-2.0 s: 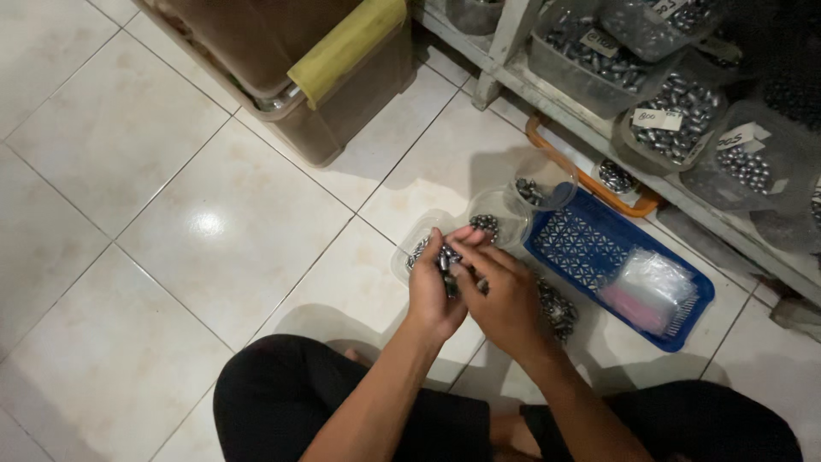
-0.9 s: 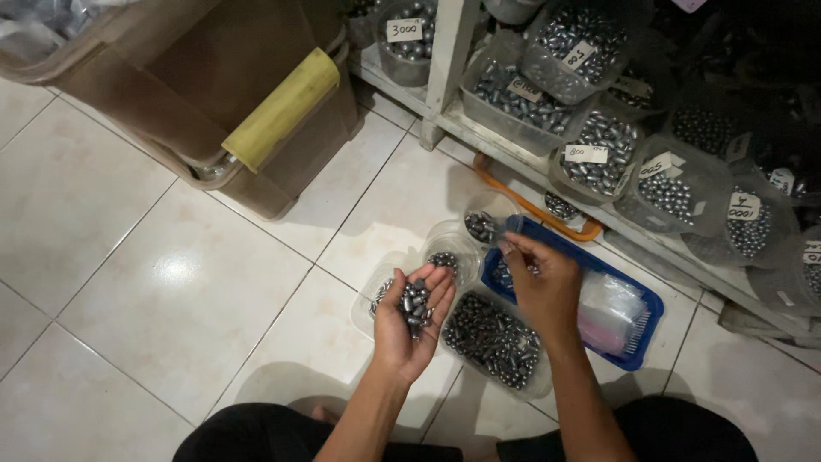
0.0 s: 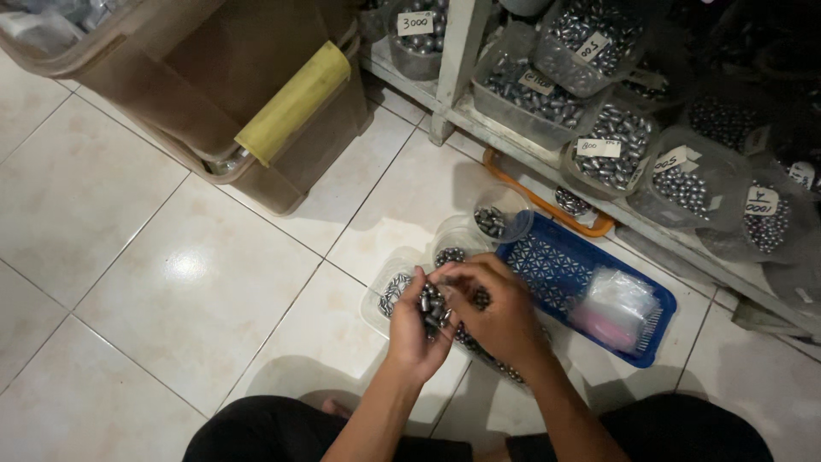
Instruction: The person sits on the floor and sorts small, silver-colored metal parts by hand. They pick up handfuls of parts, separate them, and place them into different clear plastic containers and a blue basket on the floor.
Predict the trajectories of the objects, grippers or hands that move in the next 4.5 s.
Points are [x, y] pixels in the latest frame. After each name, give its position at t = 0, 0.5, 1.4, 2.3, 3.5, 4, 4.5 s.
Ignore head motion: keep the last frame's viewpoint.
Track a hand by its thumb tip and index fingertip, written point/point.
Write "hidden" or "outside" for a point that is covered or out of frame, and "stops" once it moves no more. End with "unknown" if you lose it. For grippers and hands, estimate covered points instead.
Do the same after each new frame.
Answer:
right hand: [445, 290]/[443, 275] [509, 245]/[515, 238] [443, 304]/[435, 292] [514, 246]/[519, 234] [438, 312]/[433, 283] [504, 251]/[502, 241] [496, 257]/[491, 243]

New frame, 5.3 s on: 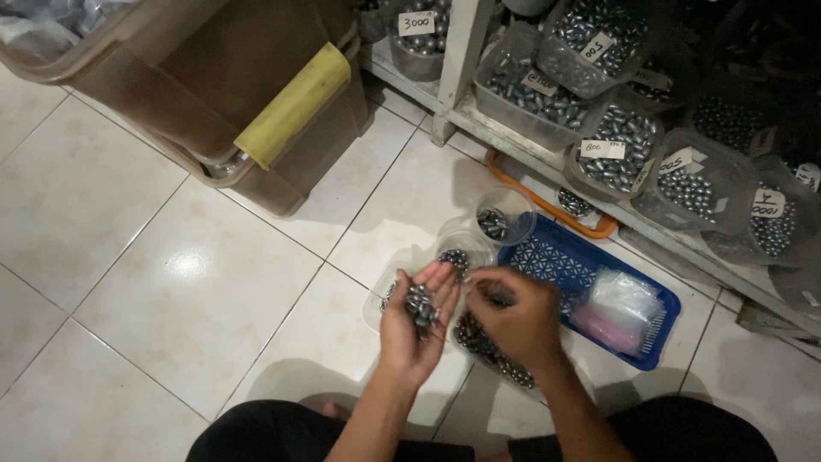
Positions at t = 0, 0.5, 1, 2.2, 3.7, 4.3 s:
handful of small silver metal sinkers: [418, 307] [419, 305] [434, 310] [424, 306] [429, 315] [426, 315]
left hand: [402, 271]/[438, 264] [390, 269]/[435, 265] [410, 273]/[454, 270] [396, 271]/[441, 270] [403, 265]/[458, 274] [402, 277]/[455, 274]
right hand: [469, 288]/[468, 278] [481, 262]/[467, 247] [443, 300]/[435, 290] [484, 261]/[474, 247] [486, 266]/[477, 251] [479, 276]/[469, 261]

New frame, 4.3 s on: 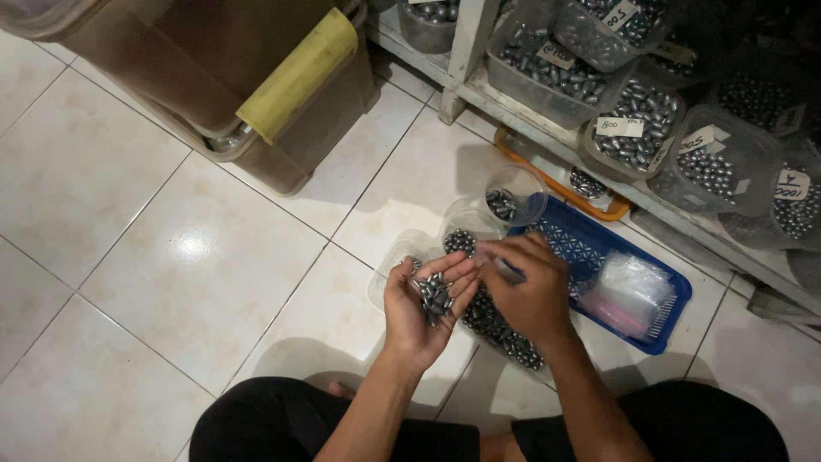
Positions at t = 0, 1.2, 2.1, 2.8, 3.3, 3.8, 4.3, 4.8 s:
handful of small silver metal sinkers: [432, 295] [353, 288] [379, 288] [414, 279] [422, 281] [417, 282] [402, 279] [414, 281]
left hand: [409, 257]/[463, 254] [328, 250]/[368, 239] [343, 254]/[395, 239] [393, 239]/[433, 236] [403, 244]/[440, 242] [395, 245]/[437, 232] [388, 244]/[420, 232] [394, 246]/[430, 234]
right hand: [488, 256]/[478, 240] [432, 288]/[423, 282] [392, 310]/[384, 303] [527, 210]/[527, 199] [533, 223]/[531, 208] [428, 297]/[423, 271] [419, 294]/[408, 280] [486, 243]/[471, 231]

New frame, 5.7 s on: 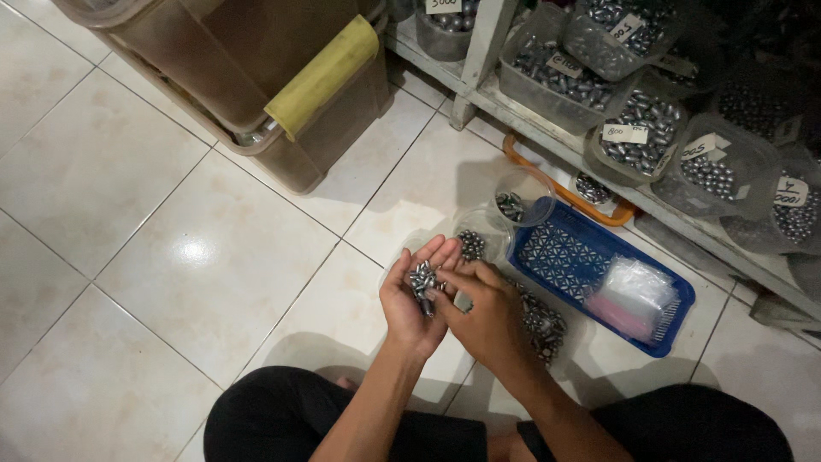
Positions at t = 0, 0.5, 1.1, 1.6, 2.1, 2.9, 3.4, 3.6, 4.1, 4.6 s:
handful of small silver metal sinkers: [425, 285] [425, 289] [439, 287] [434, 284] [426, 284] [390, 271] [413, 278] [416, 279] [420, 280] [390, 271]
left hand: [406, 251]/[443, 238] [408, 253]/[444, 242] [428, 248]/[463, 246] [423, 249]/[457, 242] [414, 250]/[447, 238] [374, 238]/[407, 224] [401, 242]/[436, 230] [403, 244]/[436, 231] [411, 245]/[442, 232] [372, 239]/[404, 222]
right hand: [431, 292]/[438, 276] [445, 285]/[448, 272] [538, 224]/[538, 212] [501, 251]/[496, 240] [447, 293]/[441, 282] [441, 287]/[434, 280] [444, 285]/[440, 274] [441, 287]/[438, 278] [443, 293]/[445, 288] [436, 297]/[430, 295]

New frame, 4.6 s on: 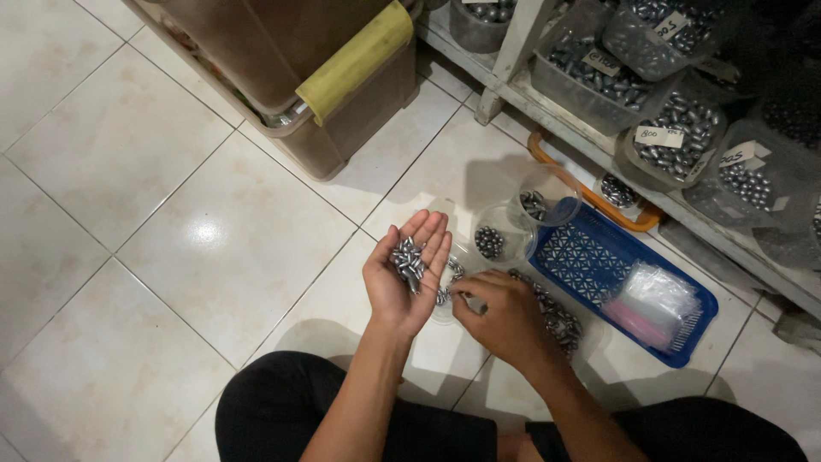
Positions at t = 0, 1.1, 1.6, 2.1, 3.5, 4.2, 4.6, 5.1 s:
handful of small silver metal sinkers: [408, 262] [450, 283] [428, 271] [410, 262] [403, 261] [437, 276] [449, 286] [448, 290]
left hand: [393, 229]/[425, 214] [447, 248]/[479, 235] [420, 236]/[451, 220] [399, 229]/[429, 214] [391, 228]/[421, 211] [433, 238]/[463, 227] [448, 251]/[482, 240] [449, 253]/[480, 243]
right hand: [454, 291]/[448, 289] [470, 276]/[471, 266] [480, 272]/[474, 265] [473, 276]/[463, 268] [468, 280]/[461, 273] [460, 283]/[457, 271] [455, 283]/[457, 267] [454, 285]/[461, 280]

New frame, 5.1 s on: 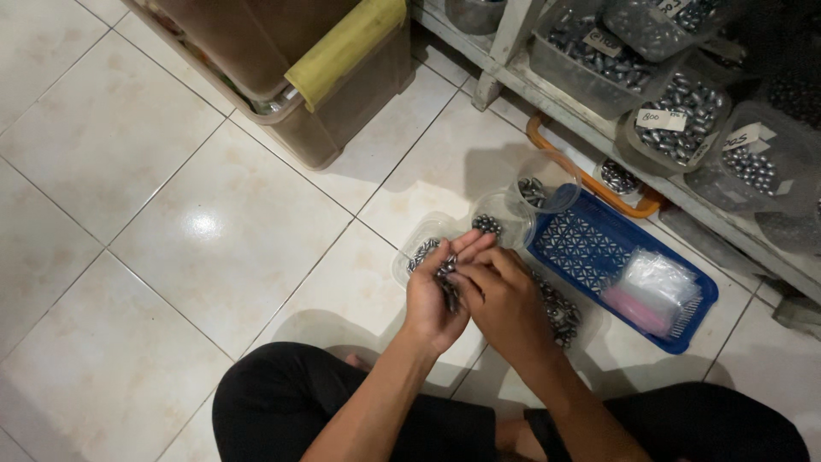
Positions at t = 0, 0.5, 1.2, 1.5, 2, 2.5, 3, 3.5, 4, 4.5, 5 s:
handful of small silver metal sinkers: [446, 280] [399, 252] [434, 266] [450, 277] [435, 270] [411, 256] [443, 269] [459, 286] [404, 255] [411, 258] [451, 277]
left hand: [447, 242]/[478, 231] [386, 217]/[414, 202] [427, 226]/[461, 215] [452, 238]/[489, 230] [433, 229]/[468, 220] [397, 216]/[432, 204] [421, 225]/[475, 225] [446, 237]/[495, 246] [373, 213]/[426, 205] [384, 215]/[432, 207] [439, 234]/[486, 230]
right hand: [452, 275]/[459, 270] [467, 261]/[464, 256] [463, 267]/[461, 255] [465, 266]/[456, 246] [472, 261]/[468, 255] [467, 271]/[461, 266] [478, 260]/[475, 249] [465, 266]/[464, 255] [473, 259]/[467, 254] [472, 266]/[463, 254] [462, 266]/[461, 249]

